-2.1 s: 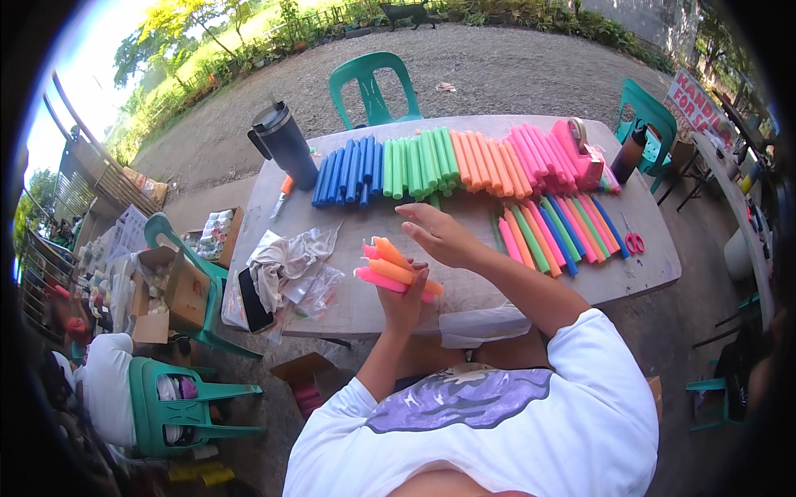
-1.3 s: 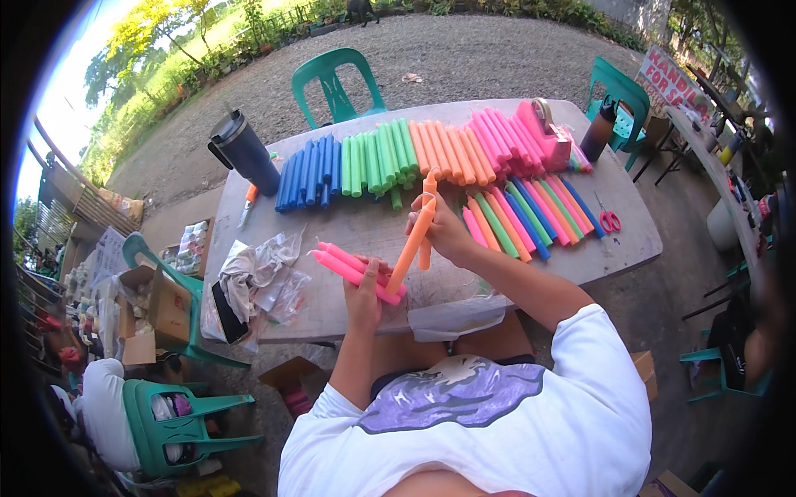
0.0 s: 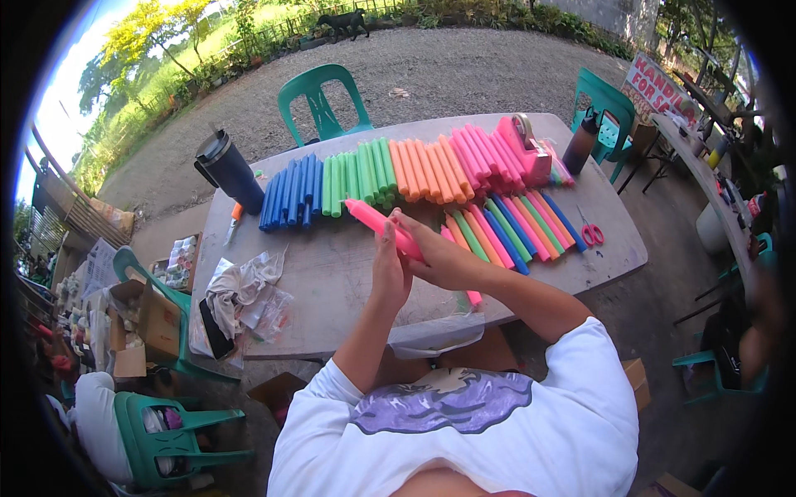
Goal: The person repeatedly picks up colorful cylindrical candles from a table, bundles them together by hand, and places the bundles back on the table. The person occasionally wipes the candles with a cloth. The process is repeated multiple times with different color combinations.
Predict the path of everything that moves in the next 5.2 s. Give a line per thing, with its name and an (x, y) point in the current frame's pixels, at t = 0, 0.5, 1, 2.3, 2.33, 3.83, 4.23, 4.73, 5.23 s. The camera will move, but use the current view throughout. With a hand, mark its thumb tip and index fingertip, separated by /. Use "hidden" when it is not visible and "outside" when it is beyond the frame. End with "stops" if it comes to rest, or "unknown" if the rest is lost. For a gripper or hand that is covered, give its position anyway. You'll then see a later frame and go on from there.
mixed-color candle bundle: (422, 254) (459, 253) (357, 284) (388, 277) (389, 279) (359, 302) (380, 289) (381, 289) (325, 299)
bunch of pink candles: (386, 230) (510, 139) hidden hidden hidden hidden hidden hidden hidden
bunch of green candles: hidden hidden (362, 181) (403, 277) (404, 278) (405, 248) (383, 275) (396, 269) (374, 256)
left hand: (389, 230)/(402, 217) (475, 283)/(466, 262) (363, 290)/(346, 263) (419, 294)/(383, 262) (419, 294)/(384, 263) (383, 294)/(370, 287) (405, 319)/(381, 271) (398, 295)/(380, 280) (347, 294)/(325, 284)
right hand: (410, 254)/(404, 216) (508, 153)/(516, 138) (363, 213)/(345, 193) (381, 302)/(386, 265) (381, 304)/(386, 267) (388, 255)/(396, 245) (376, 306)/(377, 262) (381, 291)/(378, 270) (351, 255)/(362, 242)

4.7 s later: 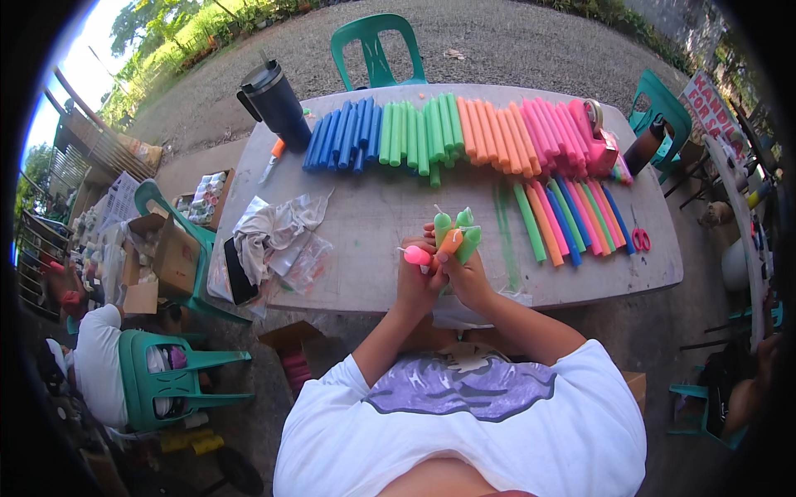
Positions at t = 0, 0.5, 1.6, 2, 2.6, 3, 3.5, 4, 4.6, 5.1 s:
mixed-color candle bundle: (432, 252) (368, 254) (370, 250) (369, 249) (402, 245) (423, 233) (445, 225) (440, 238) (447, 242) (446, 244)
bunch of green candles: (459, 235) (432, 216) (382, 191) stops
bunch of green candles: hidden (432, 131) (436, 124) (431, 133) (436, 161) (449, 234) (475, 233) (466, 241) stops
left hand: (448, 261)/(431, 242) (394, 252)/(371, 238) (395, 250)/(382, 244) (397, 249)/(384, 243) (419, 238)/(418, 232) (457, 240)/(450, 221) (477, 253)/(454, 209) (473, 262)/(432, 225) (472, 274)/(435, 225) (470, 285)/(454, 240)
right hand: (435, 255)/(430, 231) (404, 210)/(416, 199) (427, 161)/(418, 139) (427, 174)/(417, 159) (435, 203)/(427, 193) (452, 288)/(468, 248) (446, 254)/(473, 200) (437, 266)/(447, 220) (441, 270)/(446, 223) (440, 273)/(439, 219)

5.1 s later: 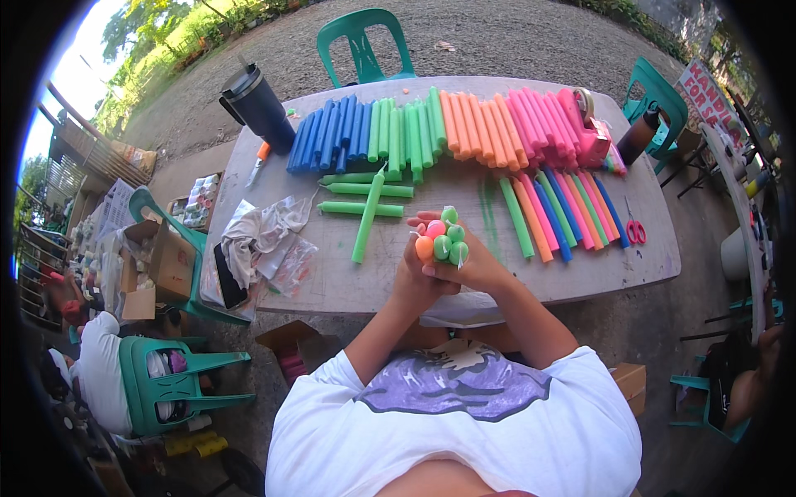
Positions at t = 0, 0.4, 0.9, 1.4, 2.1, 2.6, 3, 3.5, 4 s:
mixed-color candle bundle: (429, 242) (430, 242) (422, 245) (422, 258) (432, 246) (421, 250) (375, 244) (303, 266) (314, 262)
bunch of green candles: (451, 240) (449, 244) (449, 244) (452, 244) (456, 247) (454, 253) (425, 229) (414, 129) (414, 129)
left hand: (457, 283)/(438, 238) (460, 286)/(423, 231) (431, 262)/(431, 232) (445, 266)/(440, 235) (436, 271)/(436, 236) (430, 265)/(429, 242) (405, 247)/(390, 236) (327, 256)/(312, 256) (335, 253)/(324, 256)
right hand: (421, 273)/(420, 218) (423, 281)/(422, 217) (424, 277)/(431, 212) (438, 286)/(438, 210) (428, 300)/(438, 221) (427, 287)/(438, 236) (418, 238)/(425, 218) (413, 113)/(418, 104) (355, 225)/(366, 206)

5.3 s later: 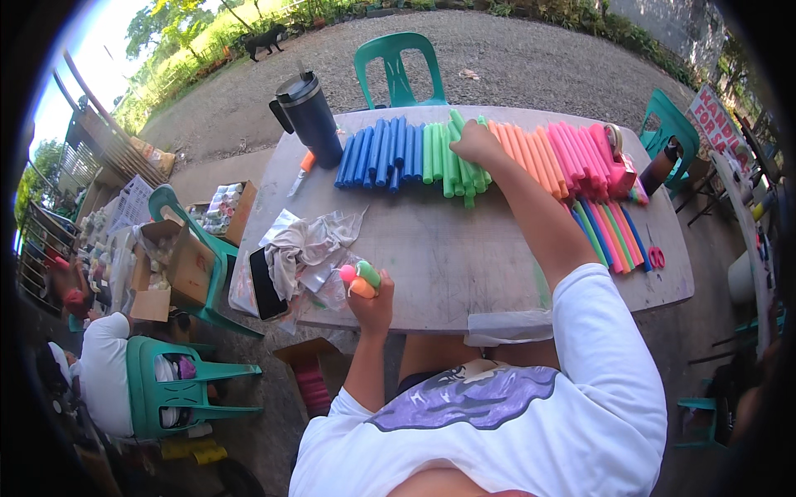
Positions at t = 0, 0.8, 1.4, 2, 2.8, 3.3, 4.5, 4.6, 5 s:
mixed-color candle bundle: (362, 280) (365, 282) (368, 280) (361, 281) (375, 269) (461, 268) (475, 264) stops
bunch of blue candles: (377, 153) (377, 153) (370, 162) (426, 261) (440, 223) (490, 252) (498, 265) stops
left hand: (384, 272)/(374, 274) (387, 275)/(373, 273) (390, 274)/(375, 271) (383, 273)/(374, 272) (402, 262)/(386, 256) (486, 276)/(459, 246) (482, 282)/(472, 248) (484, 283)/(472, 246) (482, 291)/(475, 250)
right hand: (455, 148)/(471, 133) (387, 162)/(400, 131) (357, 190)/(350, 171) (452, 288)/(421, 273) (442, 249)/(441, 206) (483, 282)/(479, 225) (478, 309)/(484, 242) (479, 312)/(484, 242) (483, 317)/(479, 249)

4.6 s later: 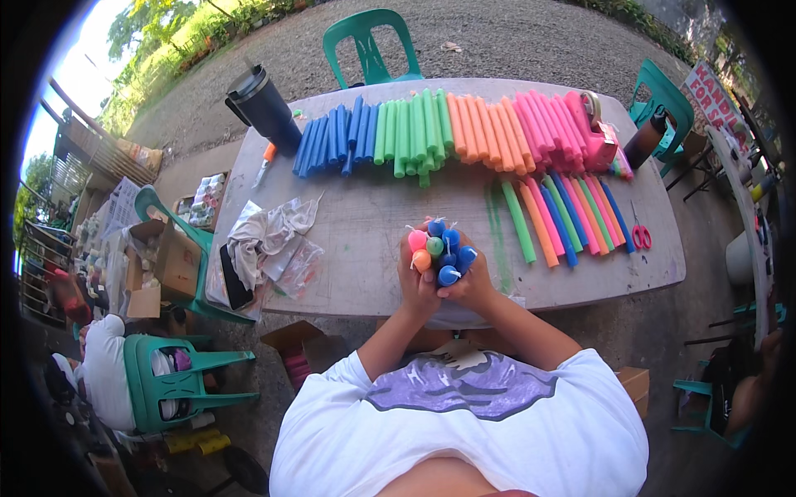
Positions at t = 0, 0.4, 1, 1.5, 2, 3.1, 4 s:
mixed-color candle bundle: (424, 250) (425, 252) (427, 262) (429, 261) (431, 261) (431, 260) (387, 213)
bunch of blue candles: (451, 252) (449, 254) (452, 265) (452, 265) (451, 267) (445, 263) (398, 230)
left hand: (429, 269)/(424, 228) (428, 277)/(428, 232) (430, 280)/(428, 244) (432, 281)/(431, 242) (434, 285)/(434, 241) (425, 279)/(434, 233) (374, 231)/(408, 195)
right hand: (429, 299)/(436, 224) (433, 304)/(431, 231) (436, 307)/(431, 234) (440, 318)/(431, 233) (434, 320)/(438, 228) (436, 320)/(438, 221) (407, 203)/(413, 184)

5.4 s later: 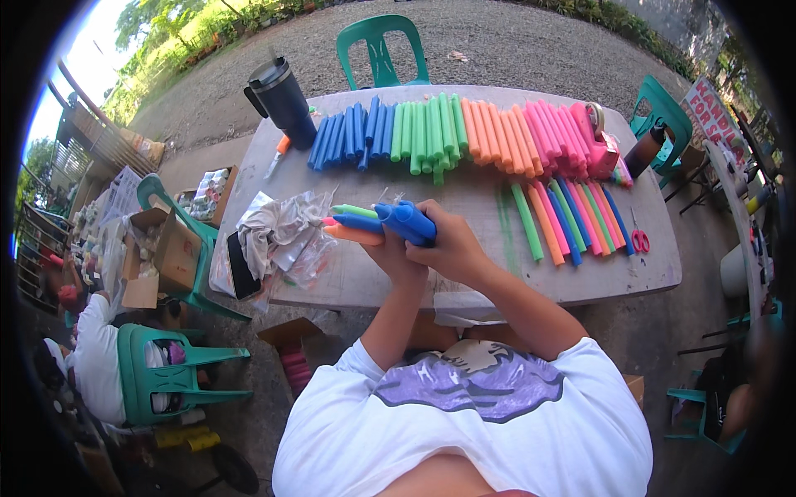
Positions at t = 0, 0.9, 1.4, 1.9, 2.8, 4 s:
mixed-color candle bundle: (358, 225) (381, 247) (389, 249) (362, 239) (506, 232) (502, 214)
bunch of blue candles: (409, 222) (375, 113) (372, 129) stops
left hand: (387, 213)/(373, 211) (401, 251)/(372, 236) (404, 251)/(377, 238) (387, 241)/(357, 231) (498, 282)/(502, 239) (498, 260)/(502, 230)
right hand: (408, 246)/(414, 218) (364, 128)/(379, 118) (371, 117)/(379, 107) (403, 170)/(402, 155) (497, 288)/(507, 246) (515, 271)/(513, 242)

